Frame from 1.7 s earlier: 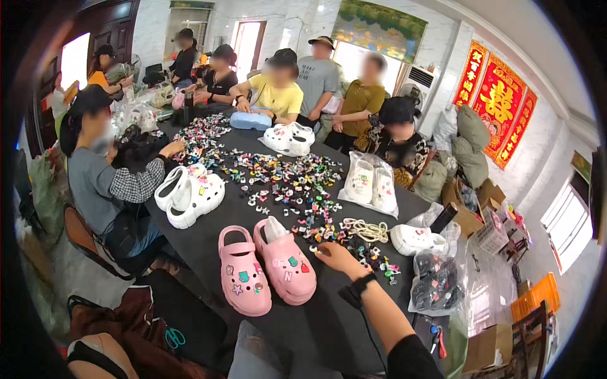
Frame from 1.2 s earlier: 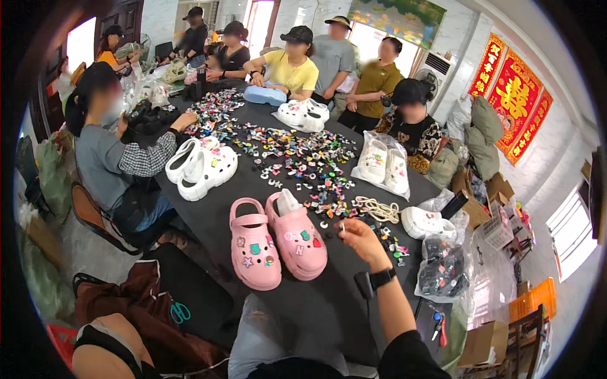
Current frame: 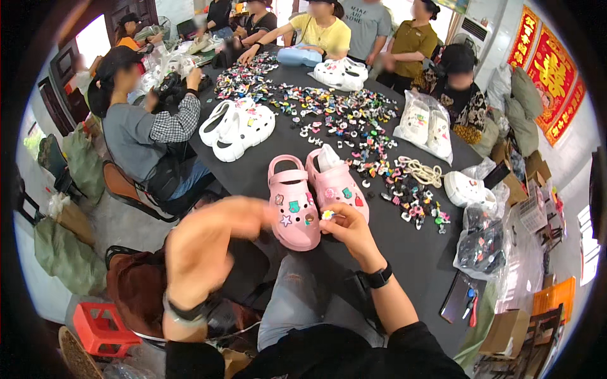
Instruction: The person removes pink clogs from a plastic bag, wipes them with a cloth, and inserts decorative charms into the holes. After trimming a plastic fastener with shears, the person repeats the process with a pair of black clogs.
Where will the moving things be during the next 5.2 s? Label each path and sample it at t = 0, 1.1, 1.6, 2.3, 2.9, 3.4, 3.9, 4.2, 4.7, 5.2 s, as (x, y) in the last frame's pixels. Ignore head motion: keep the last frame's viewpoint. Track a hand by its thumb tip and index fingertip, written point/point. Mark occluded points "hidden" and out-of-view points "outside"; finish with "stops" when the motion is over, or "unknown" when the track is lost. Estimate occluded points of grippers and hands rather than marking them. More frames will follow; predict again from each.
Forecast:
pink clog with star and teal shirt charms: (293, 206) (290, 204) (288, 202) (288, 202) (288, 202) (289, 204) (286, 205) (286, 207) (292, 212) (302, 227)
white and yellow flower charm: (327, 215) (306, 231) (307, 234) (295, 220) (293, 220) (293, 219) (286, 219) (284, 222) (289, 229) (307, 249)
left hand: (240, 258)/(257, 226) (288, 212)/(281, 204) (285, 202)/(279, 202) (289, 220)/(287, 215) (288, 220)/(286, 215) (286, 217)/(279, 182) (282, 221)/(277, 186) (281, 221)/(278, 196) (285, 228)/(289, 219) (298, 245)/(301, 234)
right hand: (322, 224)/(322, 210) (299, 238)/(305, 226) (299, 239)/(306, 232) (295, 228)/(302, 218) (296, 221)/(299, 218) (303, 227)/(308, 209) (302, 240)/(309, 220) (295, 247)/(308, 216) (304, 253)/(310, 229) (308, 255)/(316, 243)

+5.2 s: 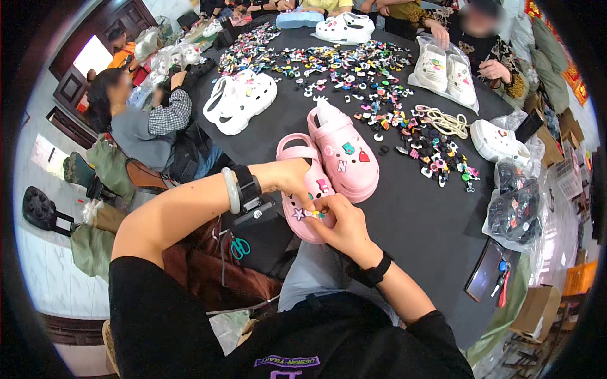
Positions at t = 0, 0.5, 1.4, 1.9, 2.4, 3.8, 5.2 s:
left hand: (304, 209)/(309, 197) (304, 217)/(305, 200) (309, 213)/(311, 197) (292, 216)/(290, 202) (313, 222)/(313, 209) stops
right hand: (312, 220)/(320, 206) (315, 220)/(321, 206) (320, 219)/(325, 206) (327, 214)/(324, 198) (326, 216)/(320, 203) (323, 217)/(324, 201) (327, 213)/(326, 199)

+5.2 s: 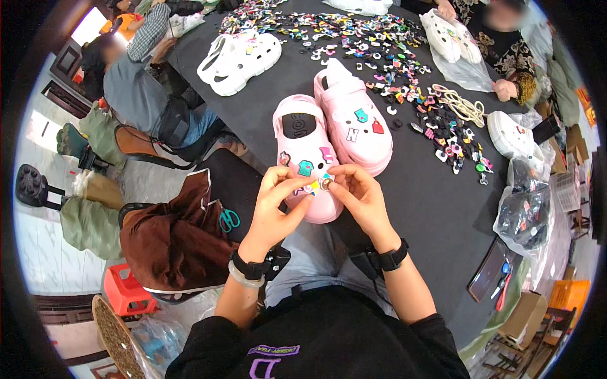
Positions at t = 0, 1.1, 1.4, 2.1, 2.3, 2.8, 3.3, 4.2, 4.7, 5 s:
pink clog with star and teal shirt charms: (307, 159) (306, 160) (307, 159) (307, 154) (290, 126) stops
pink clog with letter N and red bag charms: (354, 121) (354, 121) (354, 121) (351, 124) (351, 121) (344, 126) (343, 133) (339, 131) (337, 126) (340, 124)
white and yellow flower charm: (314, 186) (282, 143) stops
small white and dark patterned charm: hidden hidden hidden hidden hidden hidden hidden (378, 93) (391, 86) (334, 115)
left hand: (308, 200)/(310, 181) (295, 197)/(289, 183) (289, 198)/(280, 178) (312, 210)/(311, 173) (289, 180)/(285, 143) (363, 106)/(376, 73) (369, 92)/(372, 85) (379, 91)/(381, 93) (384, 83)/(385, 81) (327, 113)/(329, 109)
right hand: (329, 188)/(329, 172) (331, 188)/(330, 175) (344, 177)/(342, 169) (377, 158)/(393, 143) (357, 160)/(386, 135) (359, 154)/(374, 140) (359, 151)/(366, 141) (357, 148)/(362, 138) (367, 147)/(370, 139) (372, 147)/(373, 139)

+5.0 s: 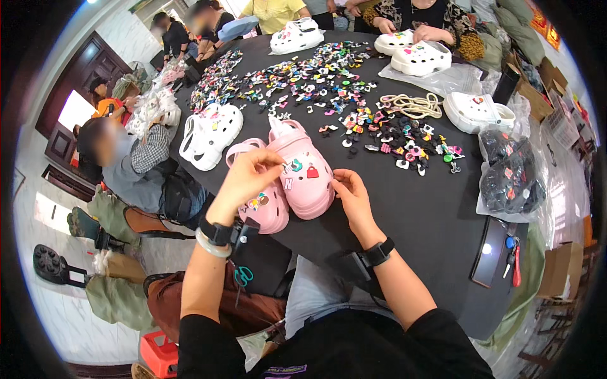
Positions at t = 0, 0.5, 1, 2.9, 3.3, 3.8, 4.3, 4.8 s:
small white and dark patterned charm: (288, 168) (305, 176) hidden (303, 177) (304, 180) (301, 176) stops
left hand: (281, 168)/(283, 164) (296, 177)/(299, 171) (299, 191)/(305, 180) (305, 209)/(285, 184) (305, 212)/(285, 185) (303, 211)/(285, 183) (307, 208)/(298, 179) (313, 206)/(310, 179)
right hand: (335, 181)/(335, 173) (334, 182)/(336, 173) (327, 187)/(329, 173) (319, 189)/(314, 173) (323, 191)/(314, 182) (326, 195)/(316, 181) (323, 182)/(313, 167) (323, 179)/(321, 167)

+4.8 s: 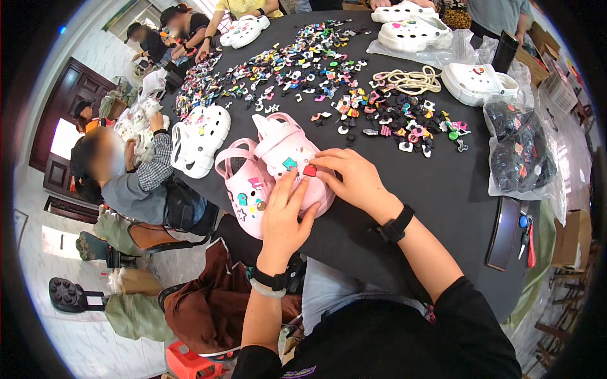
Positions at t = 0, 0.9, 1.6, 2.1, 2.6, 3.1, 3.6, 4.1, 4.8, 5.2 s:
left hand: (314, 205)/(306, 178) (283, 218)/(274, 201) (295, 217)/(288, 190) (285, 247)/(275, 231) (274, 175)/(271, 164) (259, 184)/(260, 166) (267, 235)/(255, 218) (283, 227)/(260, 204) (287, 224)/(266, 201) (281, 230)/(236, 216)
right hand: (320, 175)/(316, 162) (316, 188)/(306, 181) (319, 191)/(303, 179) (354, 156)/(346, 151) (352, 156)/(345, 154) unknown

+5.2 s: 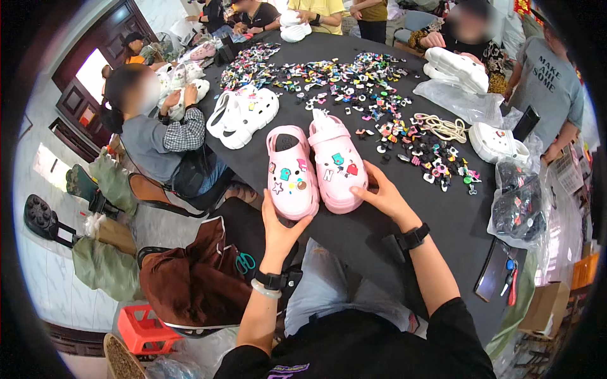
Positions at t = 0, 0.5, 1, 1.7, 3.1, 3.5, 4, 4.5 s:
left hand: (304, 217)/(264, 192) (272, 147)/(260, 110) (278, 164)/(278, 146) (286, 160)/(284, 146) (283, 163)/(288, 143) (284, 158)/(298, 136) (328, 148)/(323, 139) (327, 156)/(323, 143)
right hand: (354, 192)/(364, 163) (377, 175)/(373, 167) (375, 177)/(369, 170) (375, 179)/(369, 174) (377, 178)/(371, 173) (375, 178)/(369, 174) stops

